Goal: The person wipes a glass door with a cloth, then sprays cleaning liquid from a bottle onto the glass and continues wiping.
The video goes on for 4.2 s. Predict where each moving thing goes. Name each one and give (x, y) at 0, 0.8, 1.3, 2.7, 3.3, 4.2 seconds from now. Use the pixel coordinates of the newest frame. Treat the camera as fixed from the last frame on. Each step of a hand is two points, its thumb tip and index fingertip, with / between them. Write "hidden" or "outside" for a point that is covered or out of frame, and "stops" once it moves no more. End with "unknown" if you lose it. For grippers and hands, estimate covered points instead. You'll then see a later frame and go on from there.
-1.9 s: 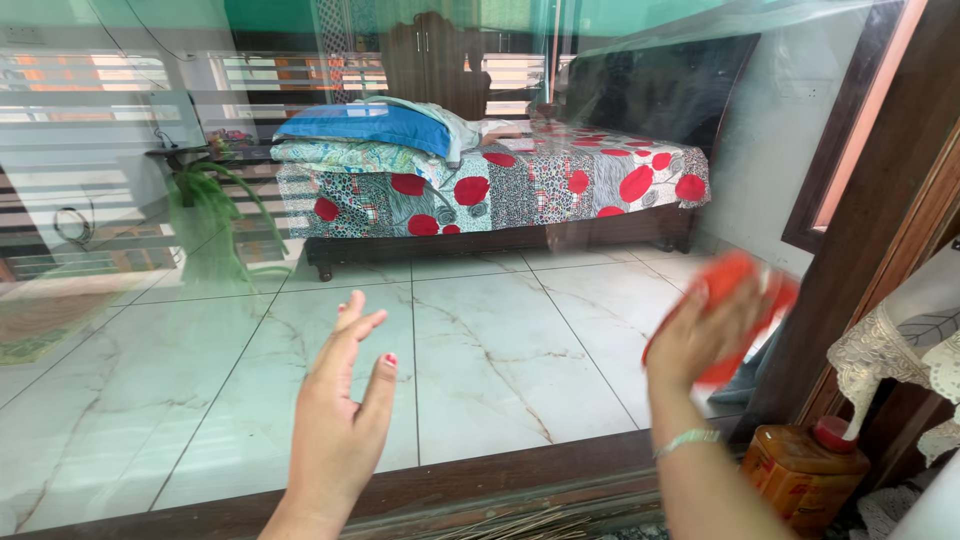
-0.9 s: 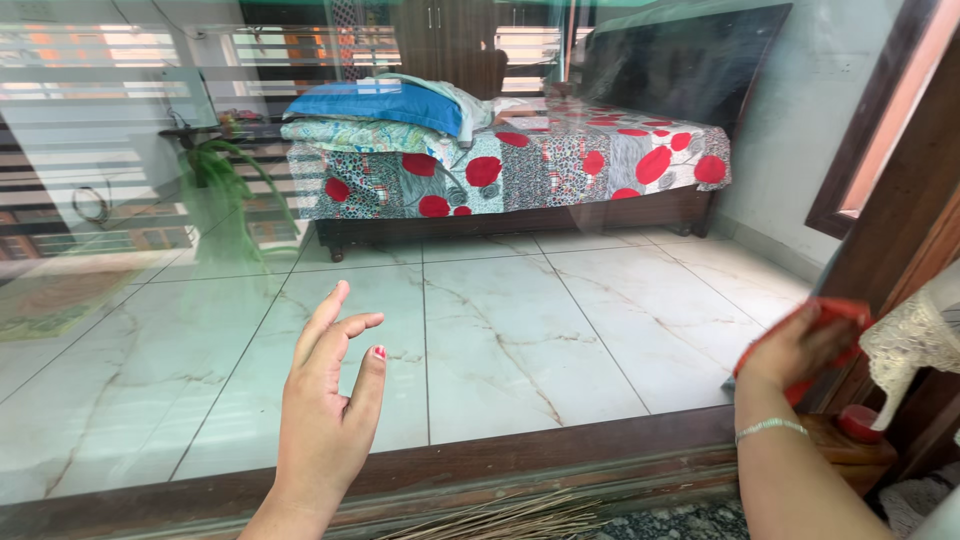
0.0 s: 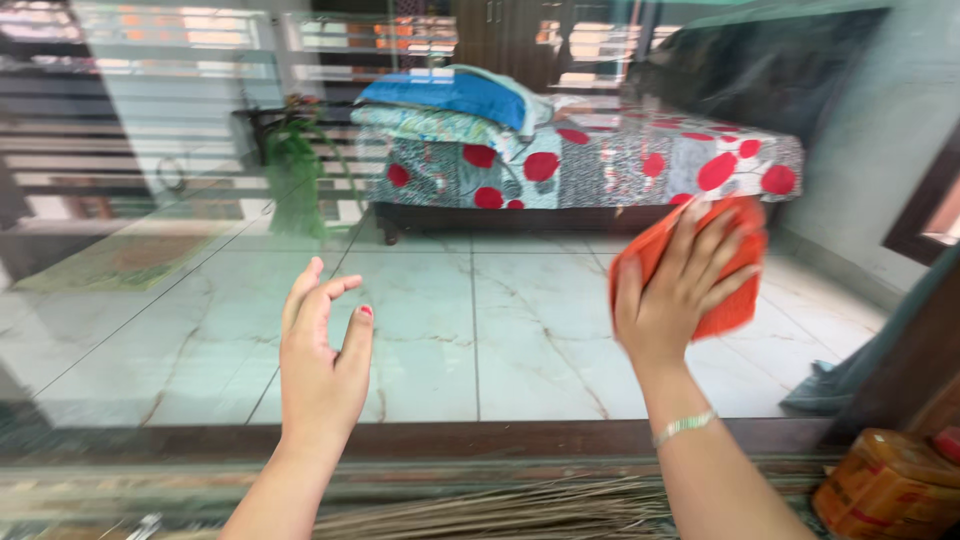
orange cleaning cloth: (690, 270) (495, 232) (547, 313) (871, 221) (762, 441) (770, 394)
left hand: (366, 312)/(360, 283) (262, 316)/(244, 291) (255, 331)/(239, 307) (471, 359)/(455, 324) (461, 364)/(456, 342) (389, 360)/(386, 344)
right hand: (622, 255)/(692, 209) (430, 260)/(454, 204) (499, 354)/(494, 299) (820, 189)/(915, 167) (788, 412)/(806, 441) (792, 367)/(821, 395)

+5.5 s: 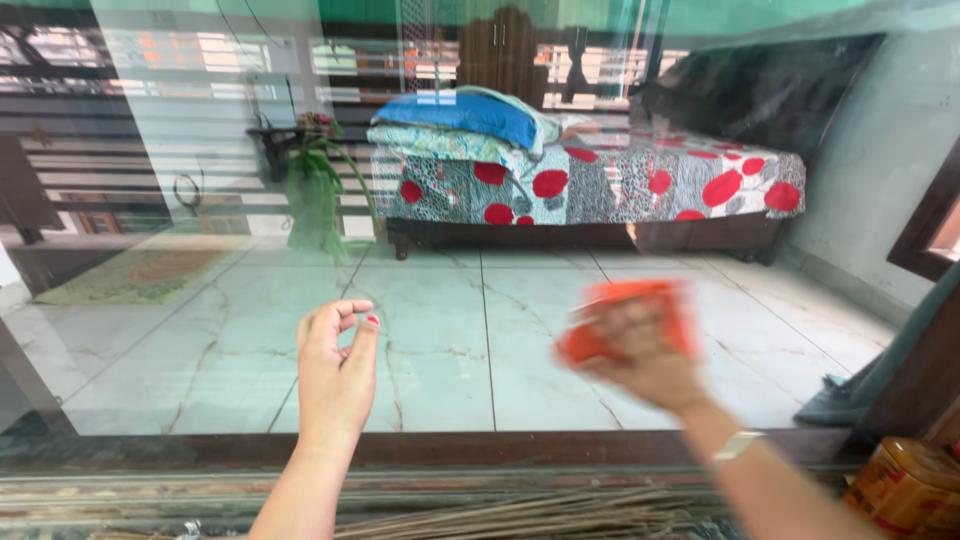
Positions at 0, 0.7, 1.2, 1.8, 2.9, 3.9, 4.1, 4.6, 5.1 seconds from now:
orange cleaning cloth: (630, 324) (539, 321) (404, 256) (507, 76) (518, 373) (515, 471) (517, 476) (526, 472) (528, 466)
left hand: (372, 324)/(368, 308) (310, 305)/(308, 292) (283, 307)/(276, 294) (278, 302)/(274, 288) (328, 335)/(328, 324) (430, 447)/(446, 446) (432, 464)/(451, 461) (423, 456)/(439, 454) (423, 450)/(435, 451)
right hand: (586, 368)/(583, 311) (505, 372)/(490, 318) (364, 305)/(346, 247) (396, 126)/(463, 2) (461, 363)/(532, 338) (440, 509)/(430, 460) (567, 404)/(505, 408) (581, 405)/(533, 399) (583, 394)/(530, 392)

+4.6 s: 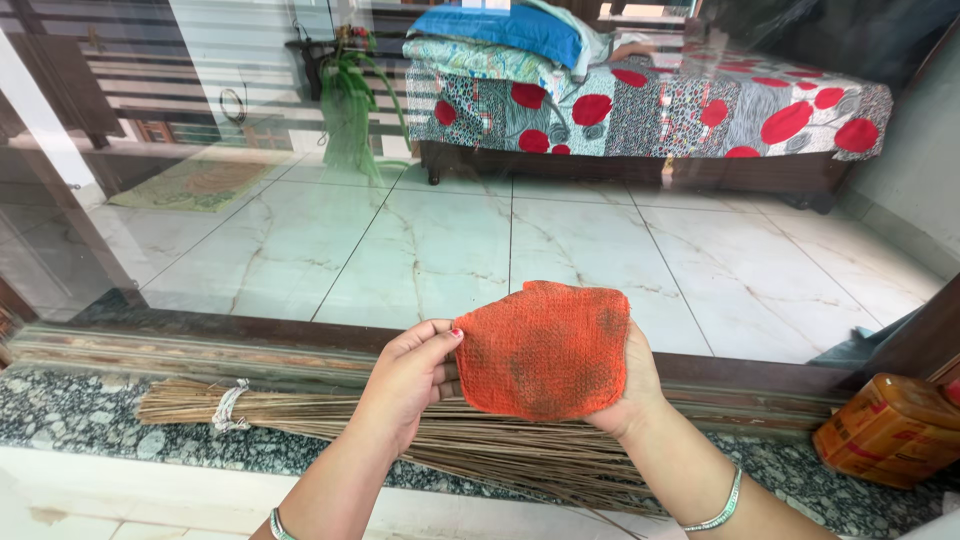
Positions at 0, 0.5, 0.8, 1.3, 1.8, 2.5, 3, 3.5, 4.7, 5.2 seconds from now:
orange cleaning cloth: (543, 353) (542, 346) (542, 344) (542, 343) (517, 355) (505, 353) (520, 355) (557, 373) (531, 403) (537, 390)
left hand: (453, 332)/(467, 333) (453, 327)/(464, 329) (450, 326)/(461, 330) (451, 320)/(470, 312) (439, 327)/(456, 320) (428, 341)/(449, 340) (445, 352)/(451, 341) (472, 355)/(486, 382) (466, 386)/(471, 373) (503, 379)/(503, 372)
right hand: (599, 299)/(554, 292) (601, 287)/(551, 284) (612, 288)/(564, 283) (616, 289)/(580, 294) (599, 304)/(554, 334) (585, 328)/(561, 327) (577, 320)/(567, 330) (556, 329)/(544, 334) (524, 398)/(515, 383) (544, 370)/(530, 356)

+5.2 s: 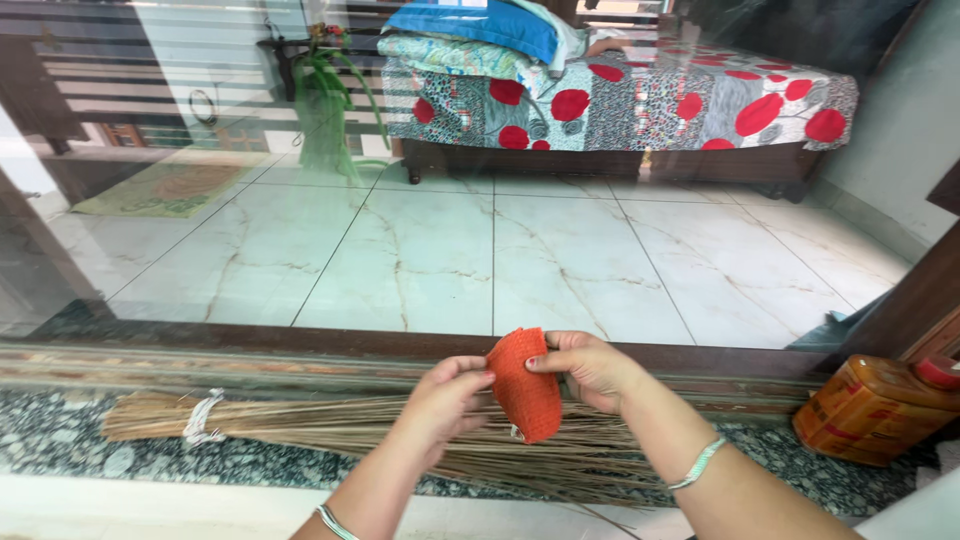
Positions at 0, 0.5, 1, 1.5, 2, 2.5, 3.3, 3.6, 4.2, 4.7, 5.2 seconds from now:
orange cleaning cloth: (525, 384) (674, 405) (710, 482) (710, 482) (710, 482) (710, 482) (710, 482) hidden hidden hidden hidden
left hand: (489, 373)/(490, 366) (639, 381)/(638, 373) (639, 390)/(647, 387) (551, 274)/(559, 277) outside unknown
right hand: (530, 362)/(516, 349) (697, 377)/(677, 364) (736, 434)/(735, 408) (609, 288)/(591, 287) outside unknown

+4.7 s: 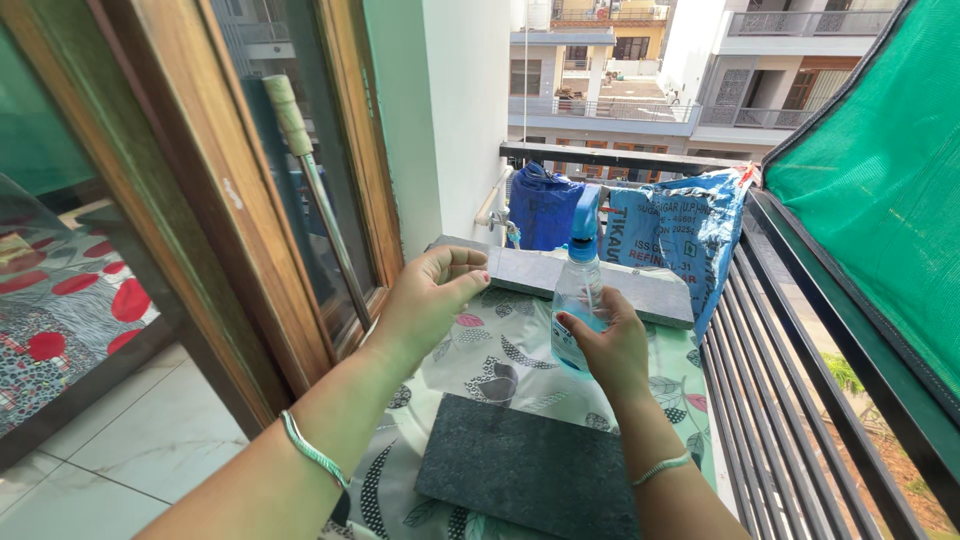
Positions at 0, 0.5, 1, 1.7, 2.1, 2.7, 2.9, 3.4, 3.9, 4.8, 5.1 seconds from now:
spray bottle of blue glass cleaner: (579, 297) (178, 429) hidden hidden hidden hidden hidden hidden hidden hidden hidden
left hand: (484, 275)/(487, 266) outside unknown
right hand: (560, 316)/(580, 294) outside/(46, 331) unknown

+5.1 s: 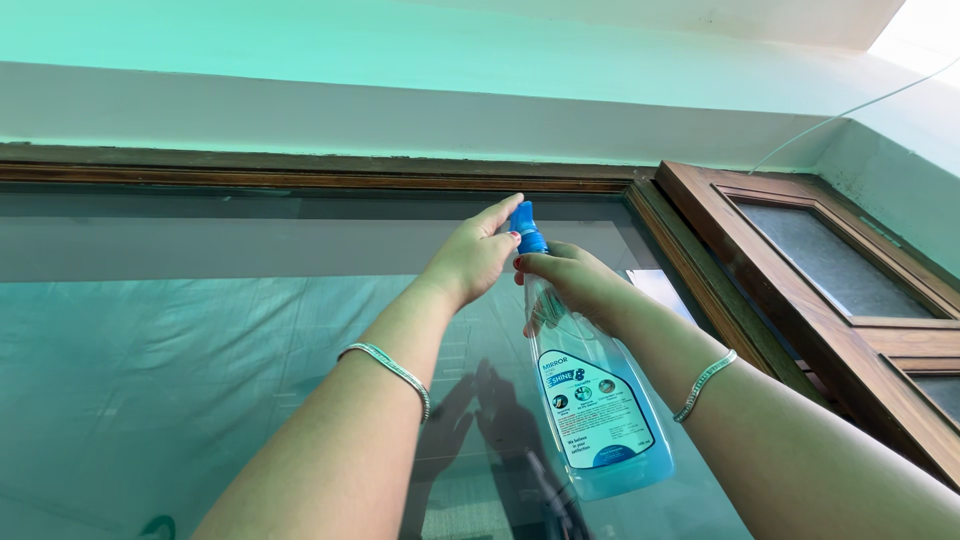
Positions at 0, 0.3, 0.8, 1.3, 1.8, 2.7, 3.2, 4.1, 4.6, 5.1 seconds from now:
spray bottle of blue glass cleaner: (581, 368) (591, 370) (610, 380) (624, 396) (584, 394) (503, 397) (459, 400) (376, 420) (380, 419) (277, 418)
left hand: (513, 234)/(517, 195) (527, 244)/(538, 200) (538, 254)/(544, 206) (529, 274)/(544, 230) (489, 278)/(506, 225) (424, 286)/(448, 230) (366, 288)/(401, 229) (312, 291)/(341, 246) (298, 295)/(327, 244) (176, 285)/(222, 231)
right hand: (522, 261)/(523, 273) (532, 265)/(531, 274) (544, 250)/(551, 288) (551, 267)/(552, 298) (511, 260)/(511, 307) (446, 271)/(460, 297) (403, 258)/(412, 302) (340, 273)/(338, 323) (326, 279)/(345, 308) (224, 258)/(234, 311)

